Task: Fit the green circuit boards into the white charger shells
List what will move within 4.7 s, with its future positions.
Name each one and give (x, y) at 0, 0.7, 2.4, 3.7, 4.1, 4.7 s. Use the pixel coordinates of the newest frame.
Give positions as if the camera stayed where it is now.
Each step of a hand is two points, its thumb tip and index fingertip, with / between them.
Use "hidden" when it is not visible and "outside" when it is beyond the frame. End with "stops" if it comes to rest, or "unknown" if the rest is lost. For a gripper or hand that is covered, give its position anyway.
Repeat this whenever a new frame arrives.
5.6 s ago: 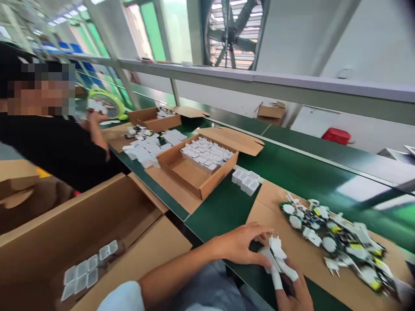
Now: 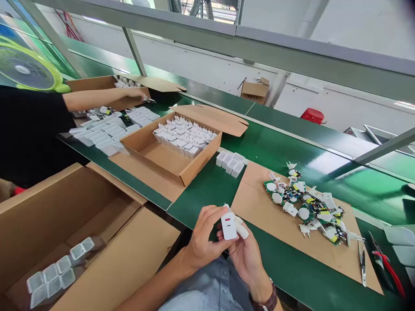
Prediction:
white charger with plug cap: (229, 225) (239, 226) hidden hidden hidden (352, 285)
green circuit board with plug cap: hidden hidden (274, 158) (272, 183) (255, 193) (255, 193)
left hand: (233, 231)/(228, 210) (236, 223)/(237, 216) (253, 209)/(258, 201) (267, 192)/(277, 174) (250, 176)/(251, 164) (242, 179)/(239, 173)
right hand: (235, 222)/(228, 216) (241, 237)/(244, 223) (276, 254)/(277, 240) unknown

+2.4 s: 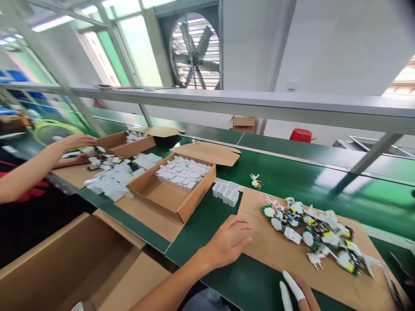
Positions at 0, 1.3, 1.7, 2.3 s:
green circuit board with plug cap: (257, 182) (265, 207) (251, 220) (251, 220)
left hand: (246, 238)/(250, 228) (262, 217)/(268, 196) (240, 202)/(240, 190) (237, 207)/(234, 201)

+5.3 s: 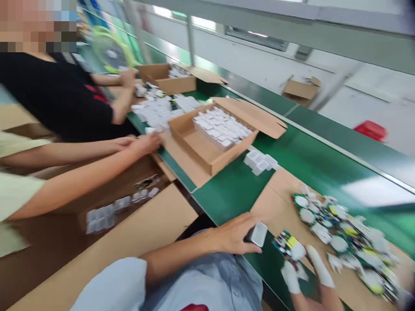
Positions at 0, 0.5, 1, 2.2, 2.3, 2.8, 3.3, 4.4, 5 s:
white charger shell: (258, 234) (262, 234) (263, 237) (261, 234) (261, 234) (261, 234) (266, 237) (269, 238) (275, 241)
green circuit board with plug cap: (289, 246) (281, 245) (279, 245) (275, 239) (275, 239) (274, 238) (264, 235) (265, 233) (270, 236)
left hand: (262, 259)/(268, 222) (257, 243)/(269, 222) (255, 241)/(271, 224) (256, 240)/(269, 223) (256, 241)/(269, 222) (255, 240)/(270, 223) (252, 240)/(266, 222) (247, 234)/(263, 242) (256, 242)/(264, 227)
right hand: (289, 267)/(304, 248) (281, 265)/(292, 245) (280, 263)/(287, 238) (280, 262)/(282, 233) (280, 262)/(281, 234) (281, 263)/(281, 230) (273, 252)/(273, 232) (264, 252)/(267, 235) (266, 258)/(263, 241)

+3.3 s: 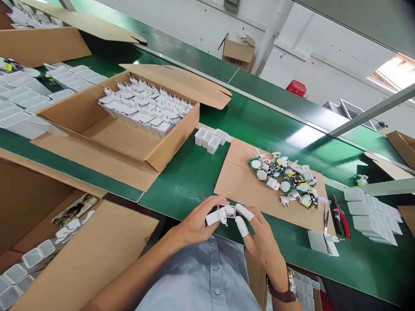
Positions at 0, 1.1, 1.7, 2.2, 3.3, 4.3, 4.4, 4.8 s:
green circuit board with plug cap: (226, 212) (224, 210) (228, 211) (224, 212) hidden hidden hidden (239, 204)
left hand: (219, 218)/(226, 197) (211, 217)/(226, 218) (220, 221)/(222, 205) (223, 215)/(227, 207) (236, 230)/(234, 203) (236, 231)/(235, 200) (236, 231)/(235, 200) (228, 224)/(226, 199)
right hand: (238, 220)/(234, 204) (232, 223)/(229, 209) (234, 226)/(227, 215) (232, 224)/(227, 211) (239, 214)/(231, 211) (237, 214)/(231, 211) (237, 214)/(231, 210) (239, 218)/(240, 211)

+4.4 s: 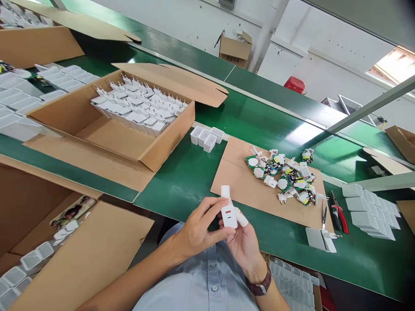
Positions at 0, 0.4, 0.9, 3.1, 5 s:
white charger shell: (229, 215) (228, 210) (232, 211) (229, 206) hidden
green circuit board with plug cap: hidden (235, 202) (228, 207) hidden hidden
left hand: (231, 229)/(230, 199) (224, 223)/(222, 197) (223, 211)/(227, 203) (240, 215)/(227, 206) unknown
right hand: (234, 212)/(227, 209) (236, 216)/(236, 209) (234, 221)/(230, 210) (229, 219)/(234, 203) (251, 225)/(251, 223)

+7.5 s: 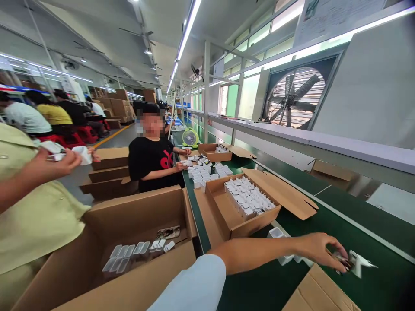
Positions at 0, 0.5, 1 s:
green circuit board with plug cap: (350, 263) outside outside

